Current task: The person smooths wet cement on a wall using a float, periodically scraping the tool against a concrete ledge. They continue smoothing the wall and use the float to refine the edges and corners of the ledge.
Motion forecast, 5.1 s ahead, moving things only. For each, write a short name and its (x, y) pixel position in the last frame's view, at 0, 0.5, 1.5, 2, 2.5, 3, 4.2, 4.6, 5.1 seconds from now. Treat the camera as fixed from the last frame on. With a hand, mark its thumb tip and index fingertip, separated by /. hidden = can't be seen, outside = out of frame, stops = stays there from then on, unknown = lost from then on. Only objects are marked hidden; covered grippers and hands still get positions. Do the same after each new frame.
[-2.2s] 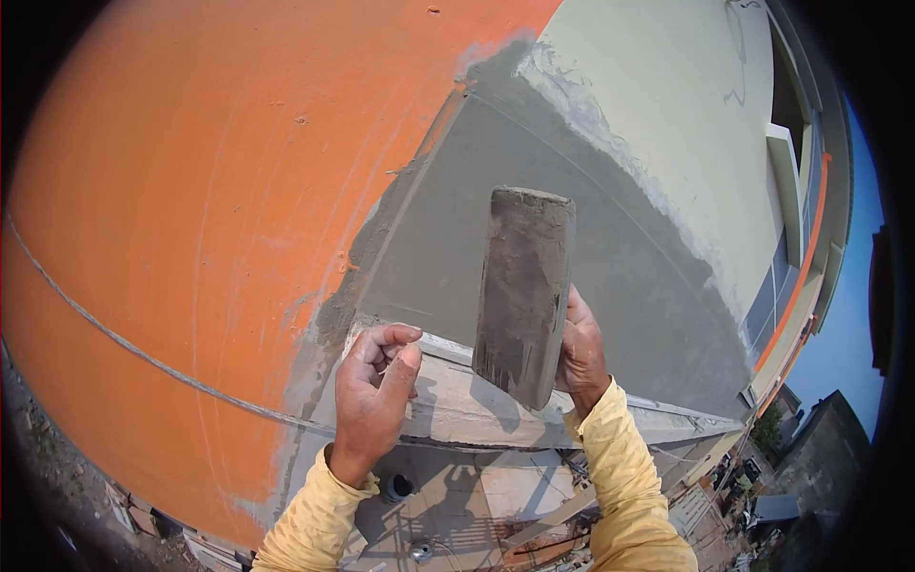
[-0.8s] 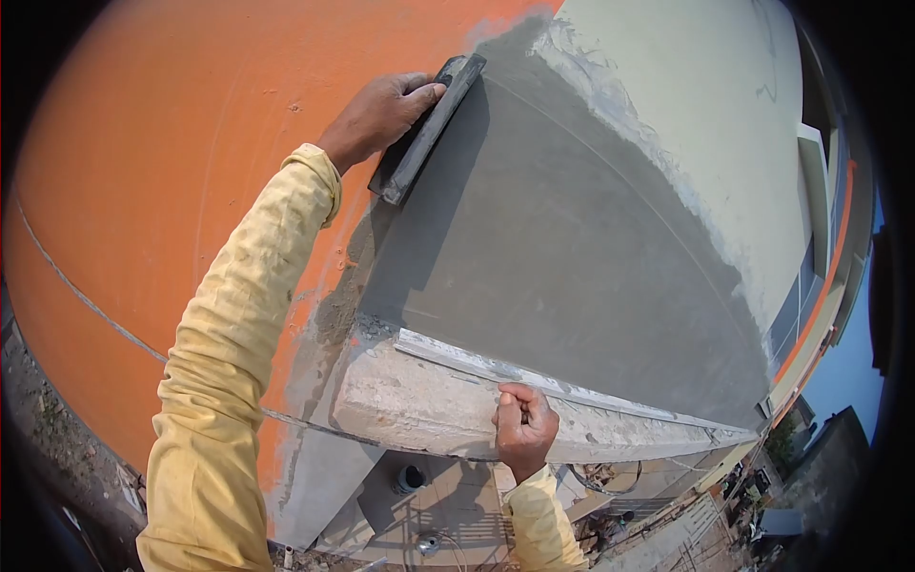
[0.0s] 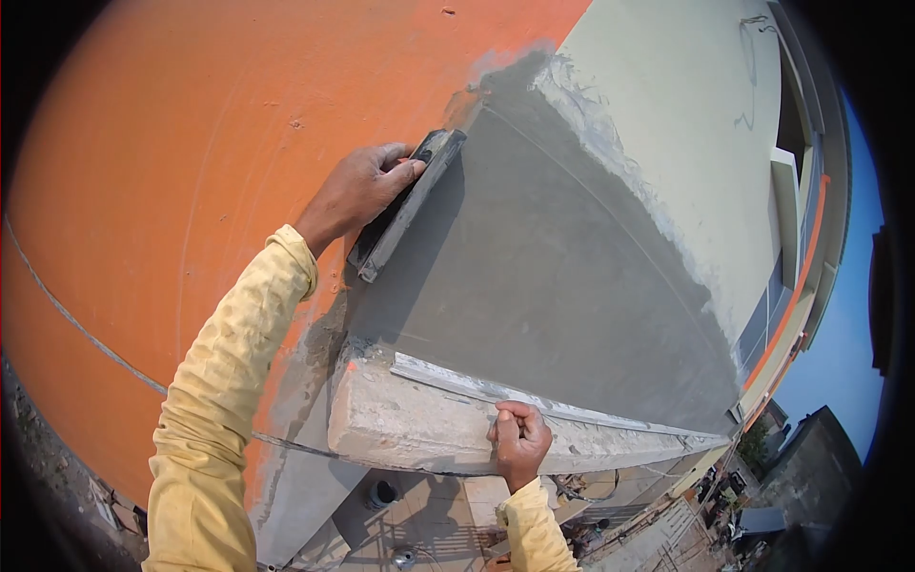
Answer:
dark rectangular plastering float: (409, 203) (488, 406) (529, 105) (525, 107) (541, 118) (583, 129) (657, 209) (608, 179) (644, 182)
left hand: (417, 164)/(411, 160) (461, 377)/(487, 343) (457, 425)/(446, 402) (456, 433)/(447, 408) (455, 435)/(445, 408) (462, 432)/(443, 419) (462, 425)/(447, 411) (460, 416)/(439, 406) (459, 410)/(441, 402)
right hand: (504, 412)/(498, 408) (467, 403)/(414, 403) (530, 87)/(527, 83) (525, 88)/(523, 85) (540, 100)/(538, 101) (593, 107)/(588, 103) (658, 198)/(653, 193) (614, 165)/(607, 157) (653, 188)/(659, 162)

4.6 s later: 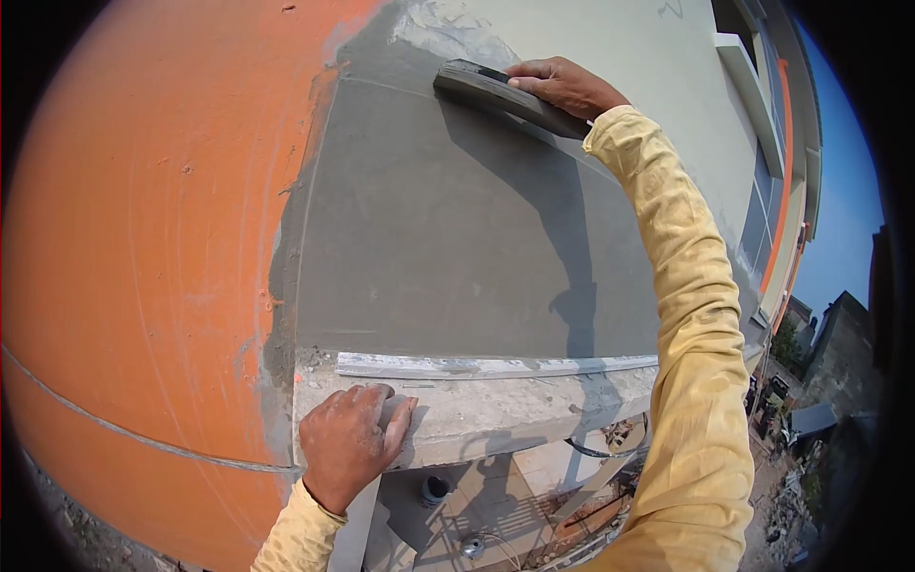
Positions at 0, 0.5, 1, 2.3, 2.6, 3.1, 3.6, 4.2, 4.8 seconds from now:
dark rectangular plastering float: (512, 99) (555, 88) (547, 118) (541, 115) (532, 110) (594, 145) (555, 123) (540, 112) (370, 60)
right hand: (509, 81)/(504, 77) (568, 91)/(564, 61) (561, 123)/(548, 95) (555, 121)/(543, 94) (542, 113)/(527, 87) (605, 153)/(595, 126) (565, 130)/(554, 104) (549, 109)/(534, 81) (384, 55)/(363, 29)

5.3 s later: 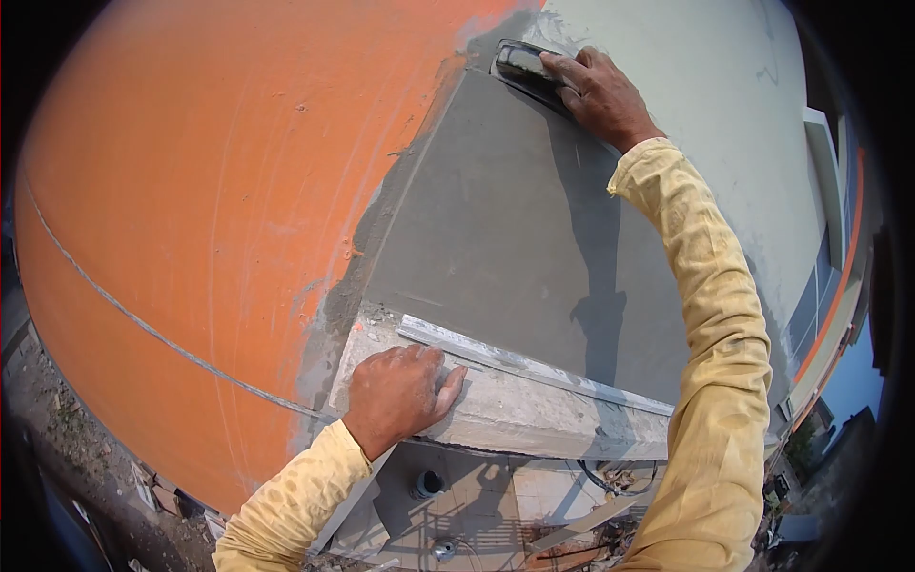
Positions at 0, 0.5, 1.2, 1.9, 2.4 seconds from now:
dark rectangular plastering float: (542, 79) (608, 248) (340, 257) (282, 263) (356, 90)
left hand: (456, 373)/(429, 368) (464, 339)/(453, 333) (296, 290)/(337, 269) (215, 296)/(261, 270) (310, 95)/(337, 80)
right hand: (567, 87)/(546, 57) (633, 253)/(622, 208) (374, 244)/(344, 220) (673, 462)/(664, 456) (603, 448)/(598, 441)

